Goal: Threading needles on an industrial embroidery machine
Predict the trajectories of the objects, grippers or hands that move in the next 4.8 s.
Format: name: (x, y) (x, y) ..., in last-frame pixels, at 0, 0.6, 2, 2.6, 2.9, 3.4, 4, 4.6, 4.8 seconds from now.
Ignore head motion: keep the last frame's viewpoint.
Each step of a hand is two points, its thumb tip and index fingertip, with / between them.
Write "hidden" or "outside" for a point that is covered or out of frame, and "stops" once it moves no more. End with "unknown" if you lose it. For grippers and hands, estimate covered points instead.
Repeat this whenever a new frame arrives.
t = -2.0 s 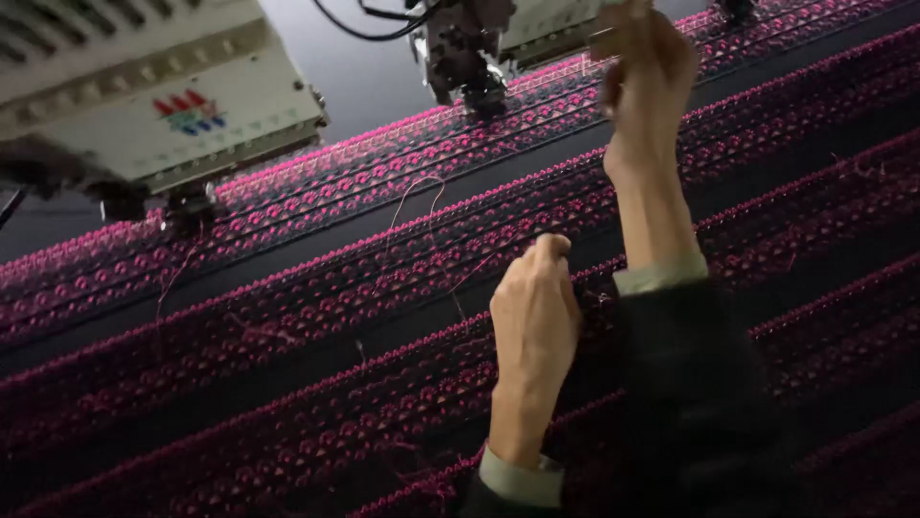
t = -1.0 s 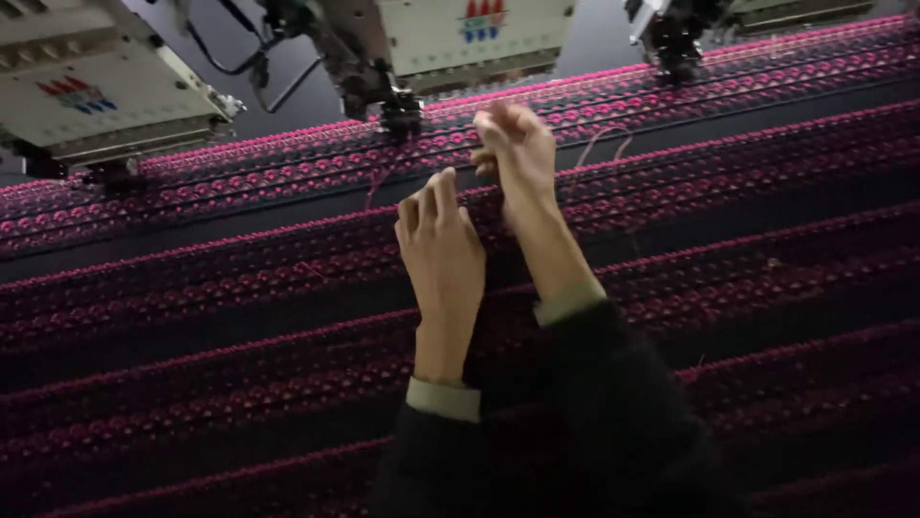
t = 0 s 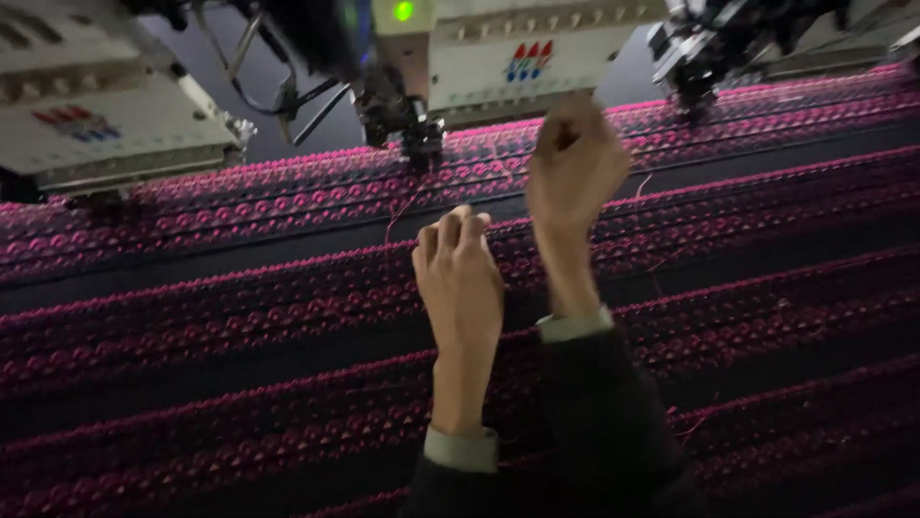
pink embroidery thread: (502, 158) (496, 134) (526, 125) hidden hidden hidden hidden hidden hidden
pink embroidery thread: hidden hidden hidden hidden hidden hidden hidden (467, 198) (469, 239)
left hand: (481, 232)/(489, 218) (483, 232)/(489, 224) (486, 240)/(494, 227) (502, 193)/(500, 138) (492, 173)/(480, 135) (483, 250)/(481, 203) (452, 204)/(434, 174) (450, 214)/(452, 214) (506, 308)/(504, 291)
right hand: (568, 121)/(548, 134) (489, 129)/(500, 131) (535, 98)/(534, 109) (537, 169)/(561, 153) (526, 168)/(547, 136) (510, 218)/(537, 173) (471, 209)/(495, 177) (493, 197)/(492, 192) (458, 230)/(454, 211)

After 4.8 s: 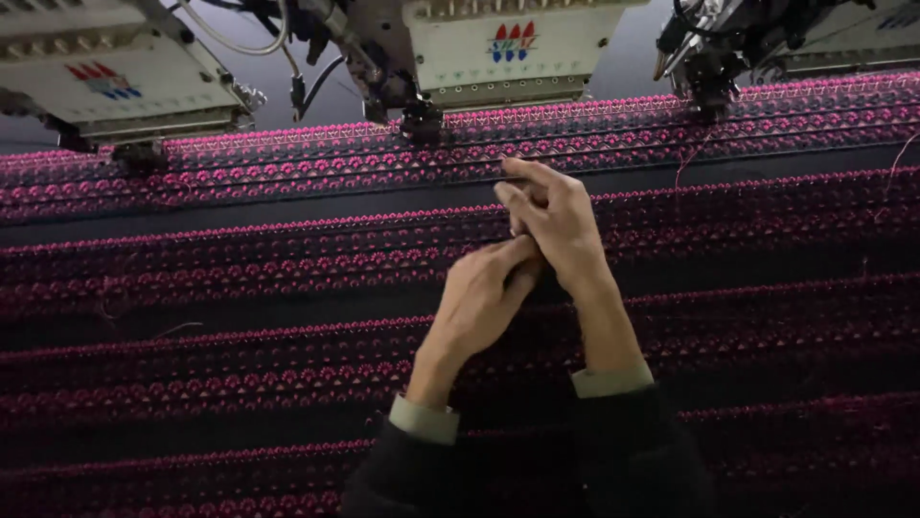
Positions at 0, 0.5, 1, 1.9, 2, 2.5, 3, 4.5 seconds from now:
pink embroidery thread: (509, 201) (486, 155) (503, 154) hidden hidden hidden hidden hidden
pink embroidery thread: hidden hidden hidden hidden (454, 152) (422, 148) (418, 150) (378, 174)
left hand: (539, 276)/(539, 259) (482, 99)/(511, 96) (487, 103)/(502, 99) (444, 175)/(458, 165) (445, 156)/(454, 147) (403, 142)/(421, 130) (391, 141)/(412, 118) (419, 231)/(425, 228)
right hand: (498, 190)/(496, 172) (501, 214)/(477, 210) (510, 193)/(487, 185) (497, 169)/(477, 163) (485, 173)/(465, 161) (457, 174)/(433, 164) (448, 176)/(422, 173) (427, 200)/(406, 179)

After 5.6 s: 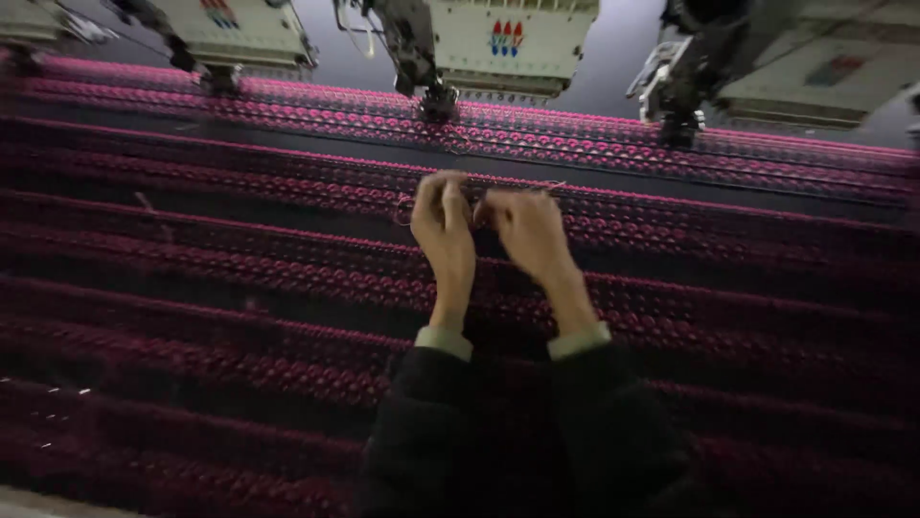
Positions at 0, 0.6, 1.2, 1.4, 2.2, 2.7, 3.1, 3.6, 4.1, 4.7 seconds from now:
left hand: (450, 182)/(466, 181) (504, 330)/(511, 293) outside outside unknown
right hand: (493, 208)/(476, 203) (528, 387)/(531, 308) outside/(611, 440) outside outside outside outside outside outside/(47, 517) (381, 236)/(396, 199)

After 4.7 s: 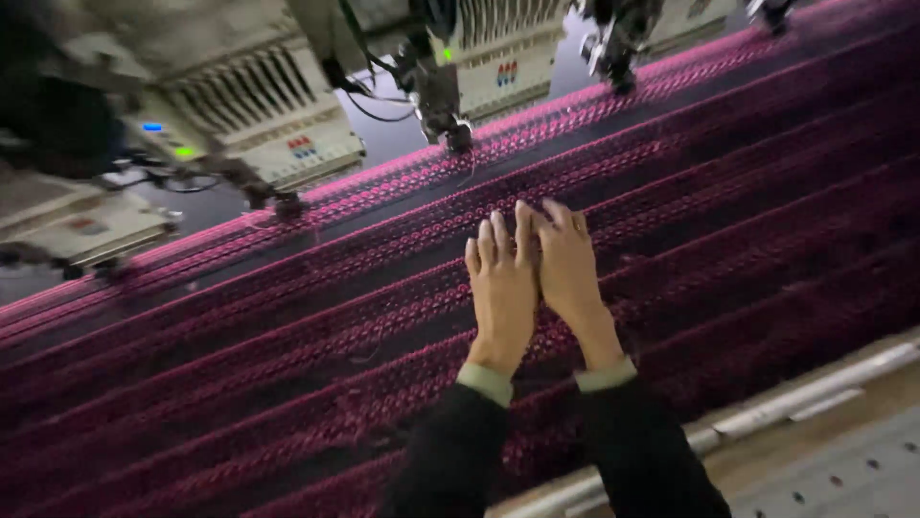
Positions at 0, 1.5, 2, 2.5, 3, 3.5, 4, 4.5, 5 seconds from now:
pink embroidery thread: hidden (559, 151) (564, 130) (584, 117) hidden hidden hidden hidden hidden
pink embroidery thread: hidden hidden hidden hidden hidden (363, 201) (334, 235) (320, 228) (327, 204)
left hand: (522, 245)/(521, 209) (584, 223)/(586, 220) (551, 73)/(569, 72) (564, 96)/(571, 76) (370, 186)/(368, 175) (345, 183)/(351, 181) (326, 247)/(337, 246) (293, 190)/(317, 185) (290, 178)/(292, 174)
right hand: (529, 234)/(533, 198) (572, 150)/(556, 138) (587, 154)/(592, 161) (609, 158)/(610, 166) (457, 192)/(441, 191) (339, 210)/(322, 199) (349, 220)/(328, 212) (350, 243)/(327, 238) (330, 228)/(323, 238)

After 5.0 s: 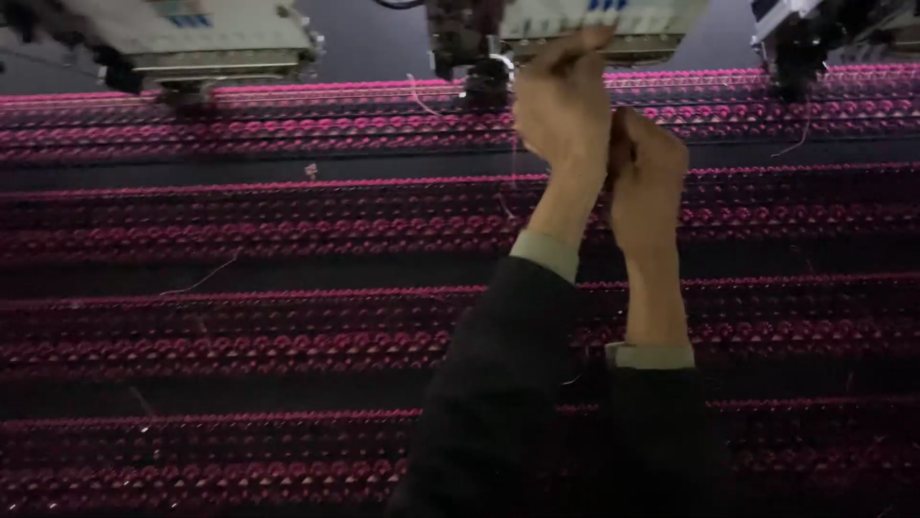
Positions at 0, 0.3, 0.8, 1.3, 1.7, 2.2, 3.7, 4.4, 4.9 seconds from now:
pink embroidery thread: hidden hidden (477, 106) (468, 117) (504, 139) (511, 136) (512, 281) hidden hidden
left hand: (580, 53)/(578, 48) (558, 82)/(572, 68) (483, 120)/(469, 93) (491, 146)/(487, 152) (478, 162)/(482, 158) (484, 159)/(505, 163) (485, 266)/(511, 233) (223, 179)/(233, 159) (327, 98)/(323, 103)
right hand: (591, 147)/(579, 157) (554, 105)/(568, 84) (534, 145)/(531, 131) (540, 157)/(527, 136) (536, 154)/(521, 134) (530, 191)/(505, 183) (539, 181)/(517, 207) (292, 208)/(281, 162) (354, 186)/(349, 178)

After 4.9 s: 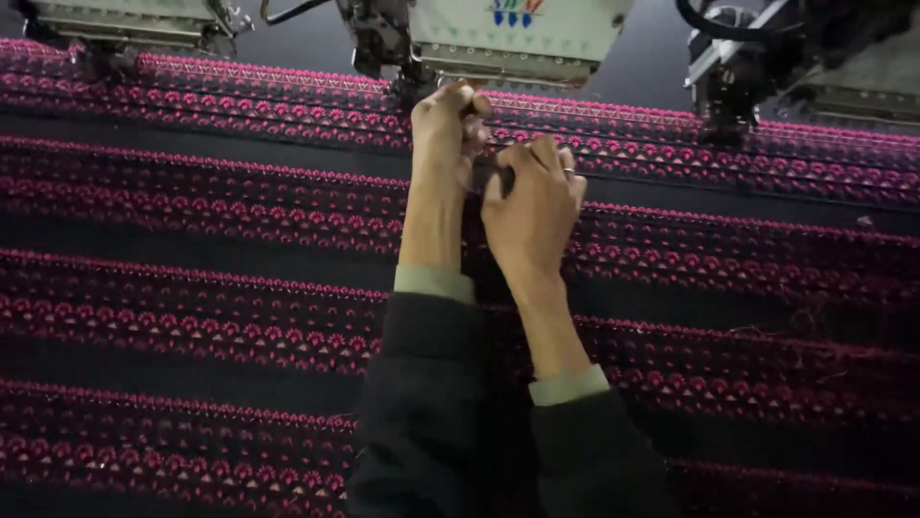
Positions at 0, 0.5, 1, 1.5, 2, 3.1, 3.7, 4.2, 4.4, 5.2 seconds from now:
pink embroidery thread: (477, 118) (492, 100) (476, 142) (461, 124) (464, 126) (464, 158) hidden hidden hidden hidden
left hand: (469, 90)/(467, 95) (475, 86)/(484, 86) (463, 128)/(471, 122) (469, 145)/(471, 156) (464, 185)/(477, 172) (442, 175)/(456, 147) (581, 516)/(541, 433) unknown
right hand: (501, 178)/(500, 170) (513, 181)/(515, 173) (524, 164)/(516, 151) (527, 163)/(517, 145) (503, 176)/(483, 163) (488, 252)/(486, 266) outside/(577, 436) unknown

